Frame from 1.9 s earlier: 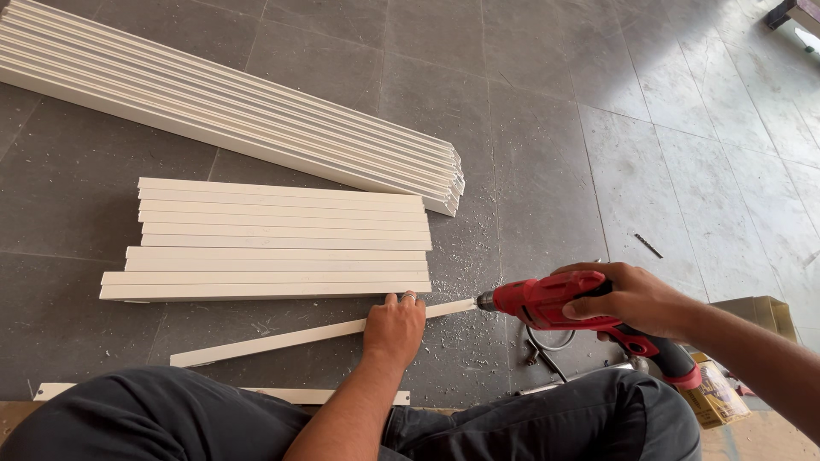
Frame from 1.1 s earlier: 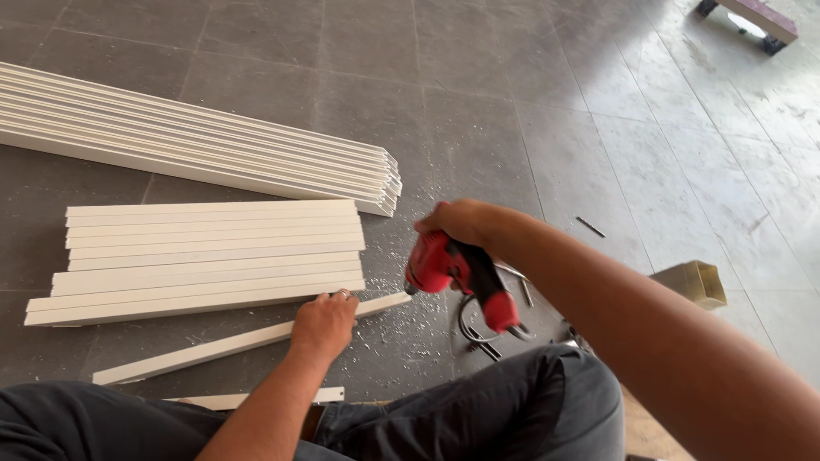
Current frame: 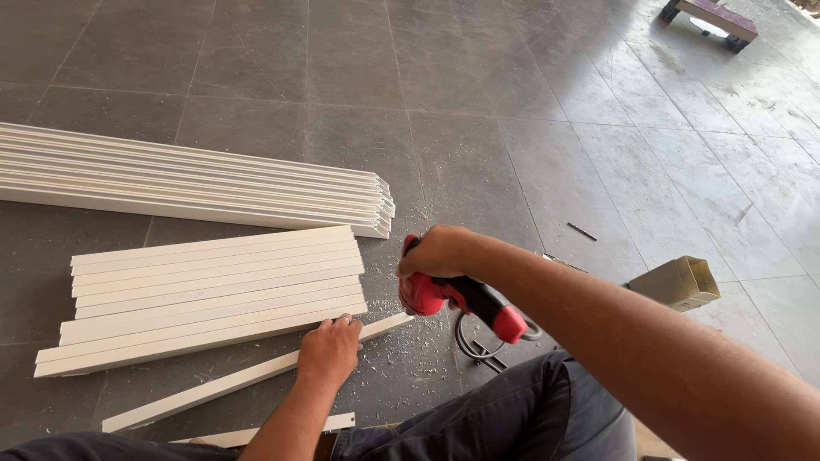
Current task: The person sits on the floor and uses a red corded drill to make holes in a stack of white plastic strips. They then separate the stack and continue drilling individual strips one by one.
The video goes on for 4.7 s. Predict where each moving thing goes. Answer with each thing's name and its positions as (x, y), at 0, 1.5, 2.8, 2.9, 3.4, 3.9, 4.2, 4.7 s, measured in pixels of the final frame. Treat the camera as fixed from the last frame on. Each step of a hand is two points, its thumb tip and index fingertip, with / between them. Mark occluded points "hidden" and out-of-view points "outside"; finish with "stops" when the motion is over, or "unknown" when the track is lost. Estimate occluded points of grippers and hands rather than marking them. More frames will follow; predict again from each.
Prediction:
red corded drill: (438, 291) (468, 291) (464, 297) (464, 297) (462, 297) (459, 296) stops
right hand: (405, 277)/(425, 277) (464, 305)/(465, 275) (459, 311)/(465, 277) (459, 311)/(466, 279) (458, 313)/(464, 275) (455, 313)/(461, 274) (453, 316)/(456, 280) (453, 313)/(454, 276)

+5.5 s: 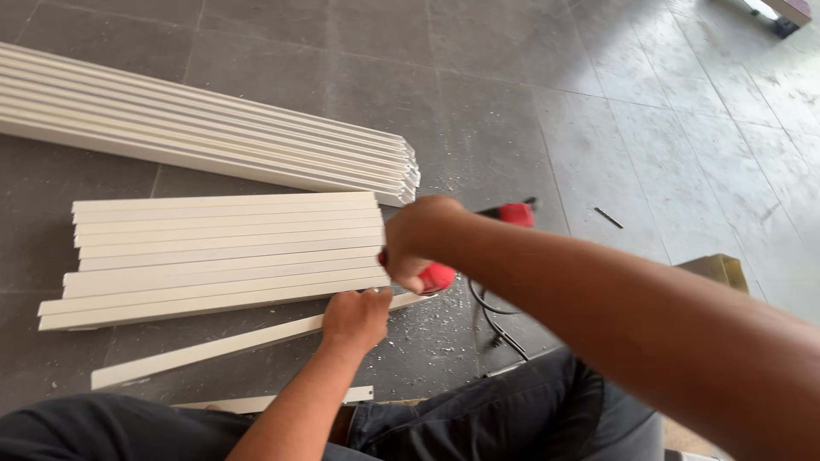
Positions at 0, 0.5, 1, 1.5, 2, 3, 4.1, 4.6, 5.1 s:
red corded drill: (433, 271) (434, 213) (441, 206) (435, 268) (468, 263) (465, 284) (526, 247) (522, 241) (518, 242)
short white strip: (263, 337) (259, 340) (266, 343) (267, 341) (268, 340) (409, 302) (292, 330) (290, 335) (286, 342)
left hand: (381, 309)/(386, 298) (386, 316)/(376, 304) (384, 316)/(374, 302) (384, 318)/(376, 304) (385, 317)/(377, 298) (405, 292)/(403, 269) (383, 328)/(377, 303) (405, 317)/(435, 302) (414, 324)/(435, 308)
right hand: (430, 286)/(416, 270) (414, 285)/(390, 270) (423, 282)/(398, 269) (445, 277)/(419, 257) (481, 275)/(440, 253) (499, 304)/(452, 272) (540, 244)/(524, 242) (537, 239)/(519, 236) (534, 240)/(517, 236)

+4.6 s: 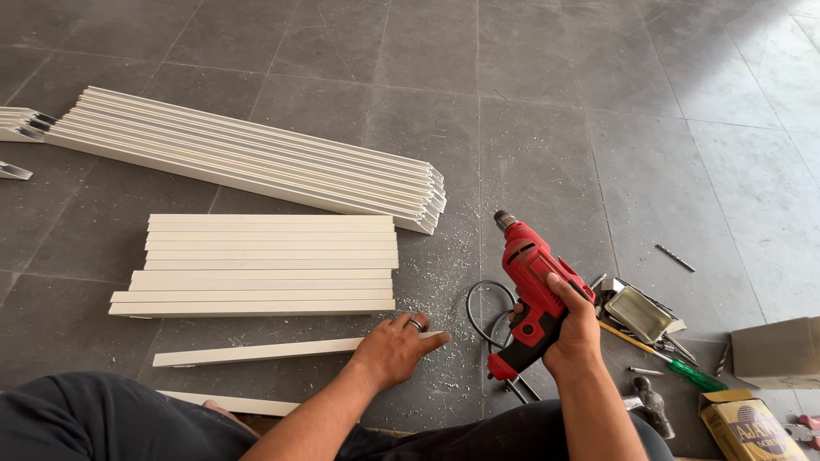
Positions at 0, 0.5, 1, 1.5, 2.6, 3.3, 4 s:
short white strip: (301, 350) (296, 356) (292, 359) (292, 358) (326, 258) (271, 244) (299, 346)
left hand: (415, 347)/(449, 335) (422, 355)/(448, 341) (425, 352)/(444, 334) (421, 359)/(430, 314) (328, 328)/(344, 299) (336, 304)/(338, 290) (319, 359)/(329, 330)

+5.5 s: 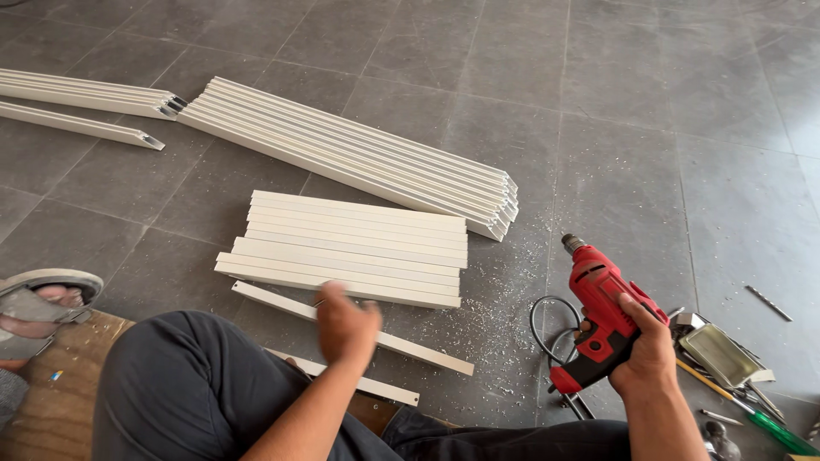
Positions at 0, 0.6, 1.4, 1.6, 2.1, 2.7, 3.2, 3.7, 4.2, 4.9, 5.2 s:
red corded drill: (603, 297) (614, 299) (563, 342) (561, 341) (511, 297) (539, 316) (555, 331) (563, 334) (558, 330) (561, 339) (559, 340)
short white strip: (348, 328) (345, 327) (342, 332) (340, 331) (339, 327) (340, 324) (338, 342) stops
left hand: (371, 304)/(342, 285) (437, 347)/(441, 323) (449, 345)/(450, 330) (448, 345)/(449, 330) (454, 345)/(458, 321) (460, 343)/(456, 319) (449, 337)/(457, 326) (450, 343)/(459, 333) stops
right hand: (623, 296)/(610, 291) (615, 313)/(621, 288) (562, 364)/(559, 314) (557, 364)/(562, 314) (492, 305)/(496, 290) (523, 323)/(519, 306) (557, 363)/(540, 310) (563, 366)/(557, 319) (554, 362)/(543, 310) (562, 376)/(552, 324) (565, 376)/(550, 321)

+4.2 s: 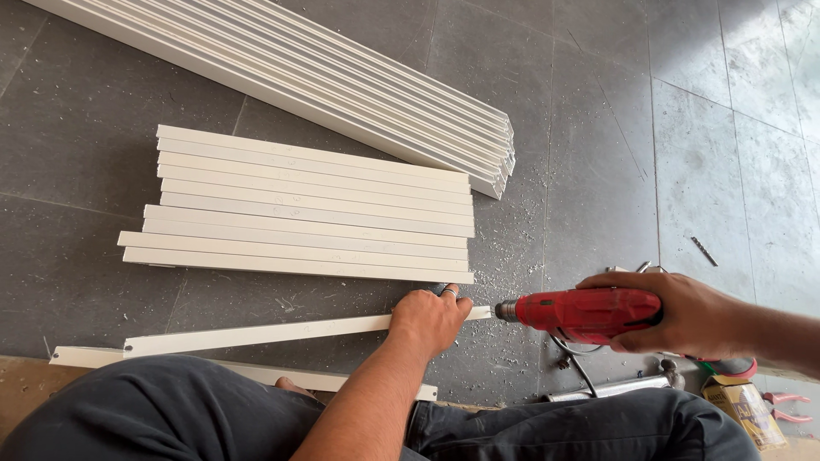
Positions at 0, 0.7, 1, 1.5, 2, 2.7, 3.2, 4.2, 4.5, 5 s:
red corded drill: (593, 314) (592, 320) (590, 321) (590, 322) (588, 322) (575, 334) (632, 354) (605, 337) (596, 336) (585, 333)
short white strip: (309, 329) (307, 329) (307, 327) (306, 326) (306, 322) (316, 318) (323, 333) stops
right hand: (597, 352)/(569, 288) (600, 363)/(575, 300) (603, 363)/(574, 299) (599, 363)/(571, 300) (599, 362)/(567, 297) (593, 372)/(559, 304) (643, 374)/(639, 344) (603, 353)/(596, 337) (602, 345)/(603, 342) (581, 359)/(579, 319)

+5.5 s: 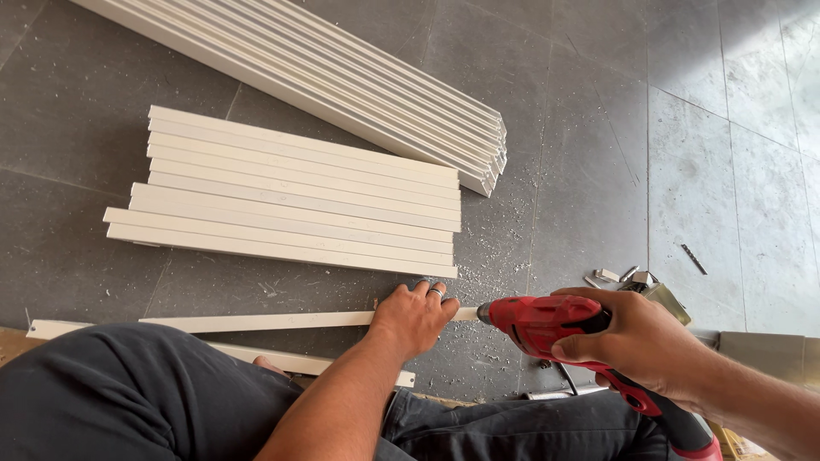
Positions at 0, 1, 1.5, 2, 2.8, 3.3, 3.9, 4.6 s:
red corded drill: (557, 328) (613, 276) (590, 275) (576, 270) (601, 283) (591, 319) (587, 318) (525, 277)
short white strip: (310, 320) (269, 333) (264, 342) (250, 341) stops
short white strip: (281, 252) (281, 252) (281, 252) (290, 248) (309, 276) stops
left hand: (434, 319)/(442, 305) (351, 354)/(341, 321) (321, 396)/(325, 330) (355, 259)/(359, 241) (403, 300)/(397, 268) (402, 286)/(407, 273) (399, 290)/(408, 273) (417, 298)/(415, 271)
right hand: (554, 353)/(550, 308) (635, 286)/(614, 269) (615, 285)/(591, 267) (602, 282)/(579, 266) (616, 309)/(600, 268) (598, 339)/(587, 288) (594, 343)/(577, 291) (533, 301)/(501, 274)

